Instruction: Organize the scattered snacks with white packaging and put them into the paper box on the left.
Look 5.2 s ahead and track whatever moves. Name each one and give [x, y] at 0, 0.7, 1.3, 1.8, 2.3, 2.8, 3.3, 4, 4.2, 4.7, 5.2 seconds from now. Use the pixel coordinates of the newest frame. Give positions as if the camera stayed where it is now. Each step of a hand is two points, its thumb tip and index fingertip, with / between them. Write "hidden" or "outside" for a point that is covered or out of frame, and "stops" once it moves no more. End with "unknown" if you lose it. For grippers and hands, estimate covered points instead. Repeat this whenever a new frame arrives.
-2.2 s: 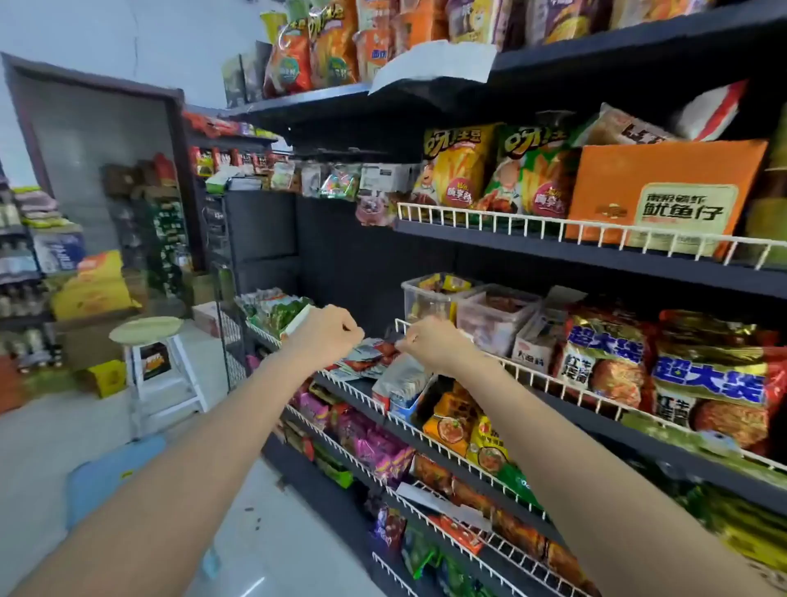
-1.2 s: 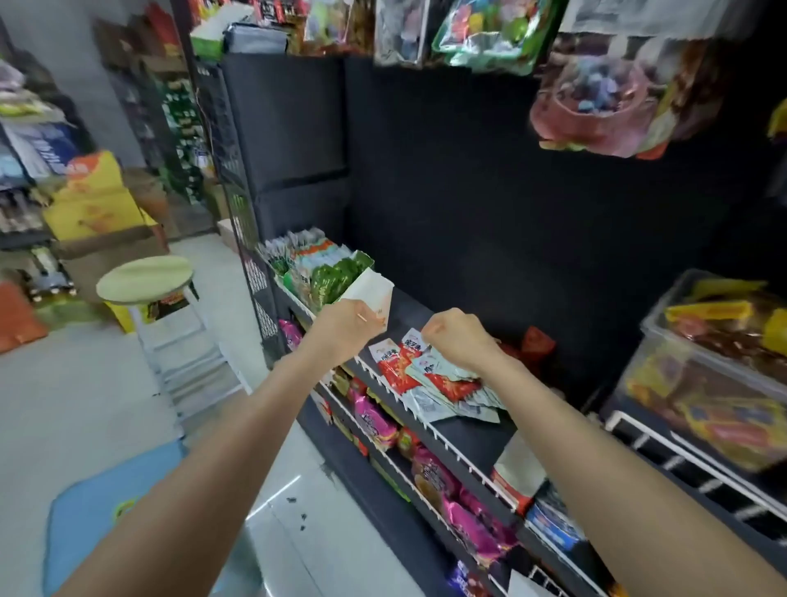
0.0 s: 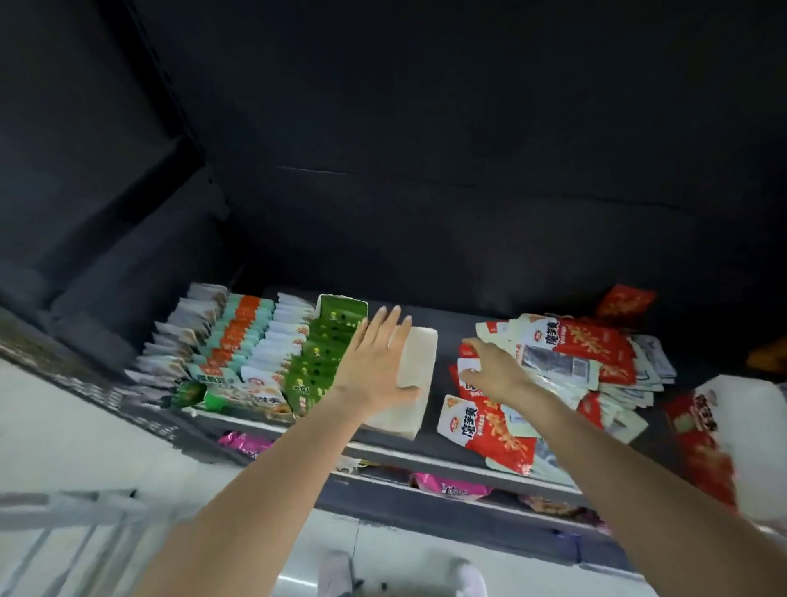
red konjac snack packet: [486, 431] [458, 415] [461, 388] [599, 448] outside [775, 483] [775, 504] outside stops
red konjac snack packet: [470, 377] [470, 377] [470, 377] [470, 377] [470, 377] [470, 377] [470, 377] [470, 377] [470, 377] [477, 384] [556, 377]
left hand: [421, 382]/[407, 310] [383, 363]/[402, 315] [388, 350]/[402, 326] [542, 429]/[553, 404] [696, 454]/[745, 432] [713, 459]/[743, 436] [748, 479]/[757, 435] [662, 431]/[663, 423] [560, 413]/[559, 397] [490, 396]/[462, 368] [564, 360]/[557, 358]
right hand: [462, 372]/[465, 339] [441, 436]/[463, 391] [433, 361]/[471, 340] [596, 434]/[677, 425] outside [752, 478]/outside outside [704, 442]/[686, 418] [621, 421]/[619, 384] [562, 415]/[559, 379] [580, 377]/[575, 340]

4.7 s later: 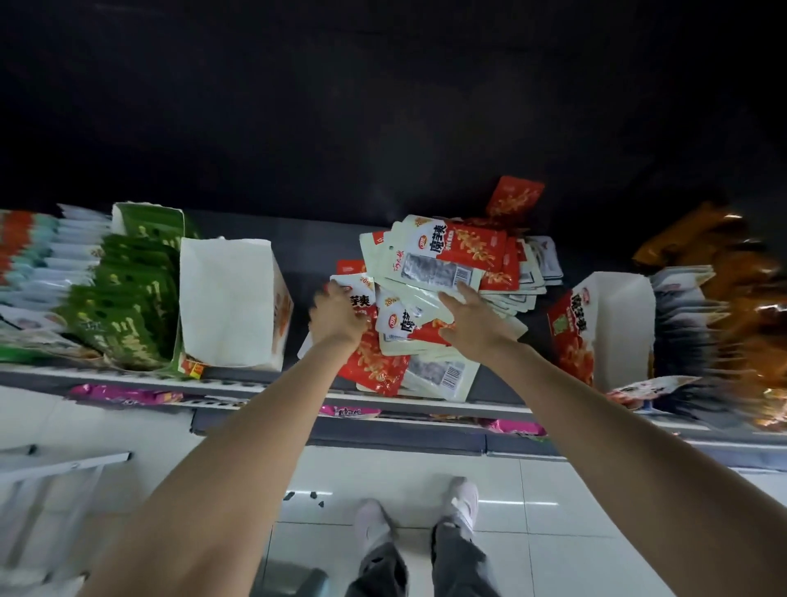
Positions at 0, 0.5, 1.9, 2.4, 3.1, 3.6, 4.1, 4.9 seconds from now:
red konjac snack packet: [357, 302] [426, 286] [627, 371] [614, 388] hidden hidden hidden hidden
red konjac snack packet: [455, 243] [455, 243] [455, 243] [455, 243] [455, 243] [446, 268] [457, 258] [667, 296]
white enoki mushroom packet: [430, 271] [430, 271] [430, 271] [430, 271] [430, 271] [426, 299] [436, 302] [442, 279]
left hand: [363, 314]/[332, 285] [424, 264]/[419, 263] [621, 330]/[621, 305] [616, 334]/[614, 307] [454, 285]/[442, 251] [423, 286]/[416, 276] [456, 258]/[414, 237] [588, 301]/[598, 276]
right hand: [439, 327]/[441, 288] [441, 283]/[440, 240] [633, 371]/[625, 367] [621, 368]/[625, 381] [482, 284]/[490, 242] [457, 279]/[461, 258] [474, 274]/[475, 265] [716, 287]/[694, 261]

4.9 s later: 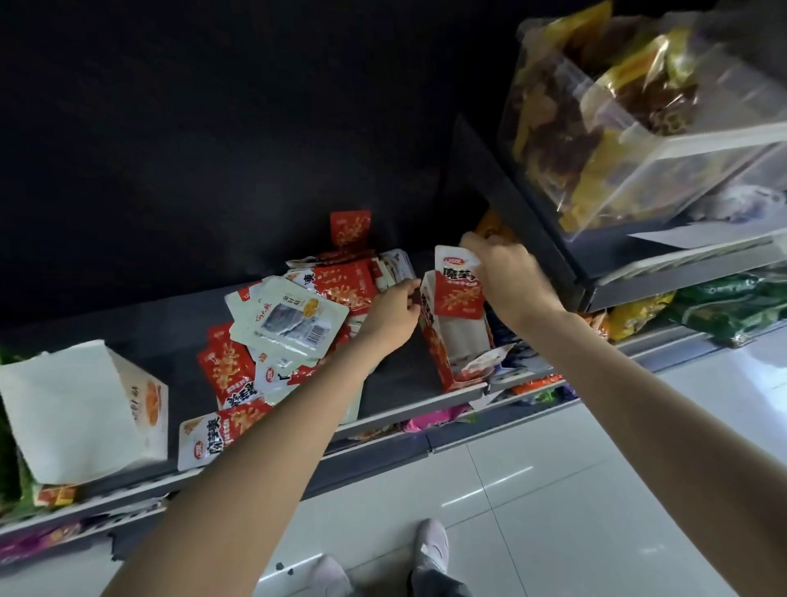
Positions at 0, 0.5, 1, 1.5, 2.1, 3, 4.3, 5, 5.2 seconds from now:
red konjac snack packet: [459, 283] [454, 322] [464, 350] [462, 355] hidden hidden hidden hidden hidden
white enoki mushroom packet: [295, 320] [295, 320] [295, 320] [295, 320] [289, 323] [246, 298] [86, 461] [79, 469] [79, 469]
white enoki mushroom packet: hidden hidden hidden hidden hidden hidden [206, 361] [253, 331] [263, 334]
left hand: [415, 302]/[420, 278] [418, 321]/[437, 294] [411, 330]/[438, 308] [415, 326]/[435, 303] [275, 361]/[266, 325] [220, 322]/[189, 295] [36, 468]/[56, 456] [239, 345]/[230, 329] [254, 351]/[243, 341]
right hand: [485, 267]/[464, 252] [469, 315]/[466, 314] [480, 337]/[464, 341] [450, 337]/[453, 341] [306, 344]/[314, 292] [274, 311]/[263, 295] [61, 456]/[61, 450] [256, 356]/[272, 304] [275, 365]/[280, 320]

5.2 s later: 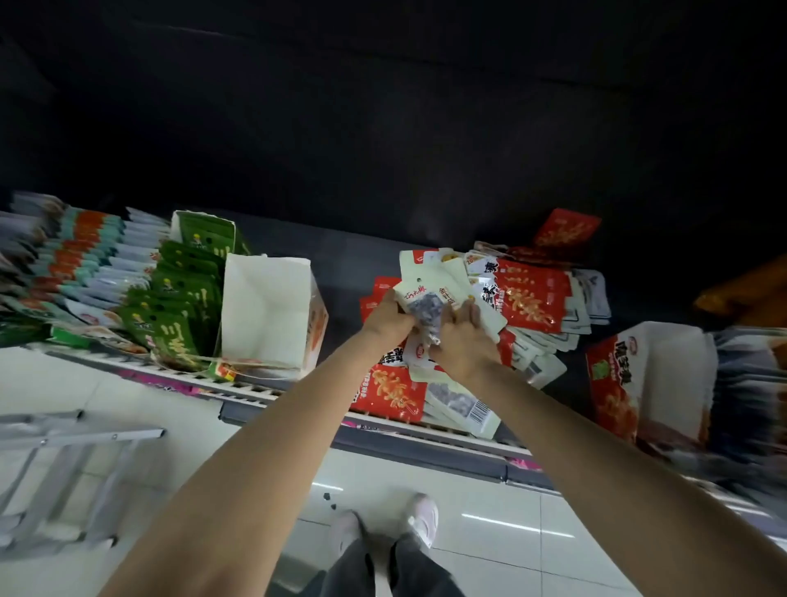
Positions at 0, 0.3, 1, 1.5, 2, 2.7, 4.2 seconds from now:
white enoki mushroom packet: [433, 308] [443, 278] [248, 306] [259, 351] [246, 371] hidden hidden
white enoki mushroom packet: hidden hidden [403, 325] [403, 325] [428, 311] [412, 258] [257, 362]
left hand: [420, 321]/[408, 305] [422, 293]/[390, 247] [203, 300]/[203, 285] [237, 341]/[247, 340] [415, 320]/[417, 308] [398, 272]/[381, 248] [411, 308]/[408, 294]
right hand: [432, 344]/[452, 300] [462, 298]/[458, 278] [266, 313]/[274, 299] [270, 343]/[256, 337] [435, 328]/[456, 291] [452, 277]/[437, 268] [427, 330]/[460, 290]

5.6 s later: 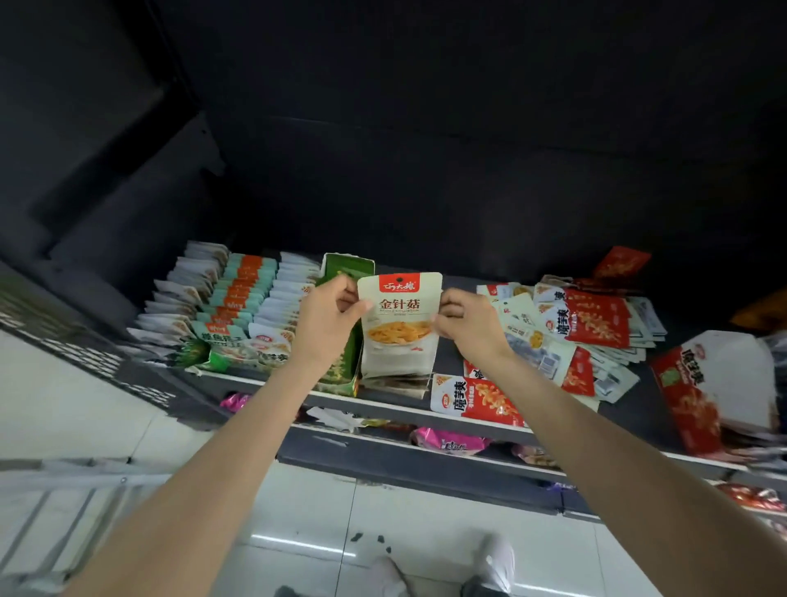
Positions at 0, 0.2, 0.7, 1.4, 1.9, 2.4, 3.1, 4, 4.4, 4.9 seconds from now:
white enoki mushroom packet: [400, 322] [397, 348] hidden hidden hidden hidden hidden hidden hidden hidden
white enoki mushroom packet: [531, 342] [531, 342] [531, 342] [559, 315] [477, 272] [383, 321] hidden hidden hidden hidden
white enoki mushroom packet: hidden hidden hidden hidden hidden [513, 334] [519, 332] [488, 273] [409, 309] [412, 357]
left hand: [372, 303]/[367, 299] [367, 331]/[373, 319] [472, 335]/[475, 325] [497, 303]/[498, 306] [431, 273]/[420, 259] [372, 318]/[366, 302] [496, 316]/[495, 307] [464, 274]/[459, 269] [381, 309]/[372, 301] [408, 338]/[410, 331]
right hand: [431, 321]/[429, 316] [423, 336]/[420, 336] [498, 334]/[490, 330] [554, 337]/[539, 324] [460, 301]/[454, 290] [415, 332]/[415, 322] [511, 335]/[515, 319] [514, 293]/[506, 288] [420, 322]/[421, 311] [427, 344]/[417, 342]

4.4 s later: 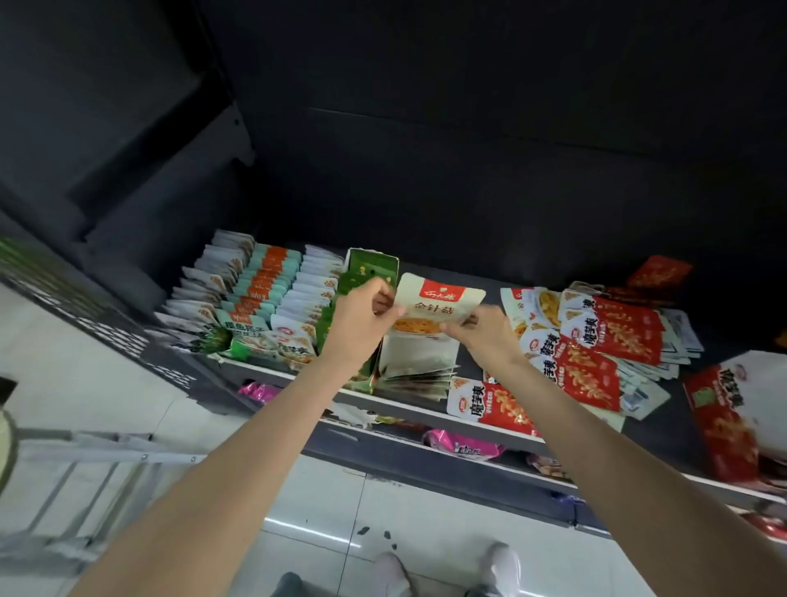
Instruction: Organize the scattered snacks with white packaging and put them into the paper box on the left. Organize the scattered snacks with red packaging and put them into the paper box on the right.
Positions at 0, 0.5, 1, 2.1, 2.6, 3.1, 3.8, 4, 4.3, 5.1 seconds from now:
white enoki mushroom packet: [432, 309] [432, 358] [418, 362] hidden hidden hidden hidden hidden hidden hidden
red konjac snack packet: [575, 367] [575, 367] [564, 369] [784, 357] [782, 422] [774, 476] stops
red konjac snack packet: hidden hidden [536, 349] [536, 349] [536, 349] [536, 349] [547, 358] [584, 342] [733, 344] [740, 437]
left hand: [404, 308]/[396, 299] [430, 339]/[432, 332] [539, 359]/[532, 331] [786, 349]/[776, 349] outside [713, 373]/[715, 371] [555, 356]/[546, 351] [606, 326]/[600, 326] outside outside
right hand: [443, 323]/[444, 311] [449, 346]/[439, 343] [560, 387]/[577, 342] outside outside outside/[760, 386] [599, 370]/[597, 365] [644, 362]/[647, 358] outside outside/[786, 441]

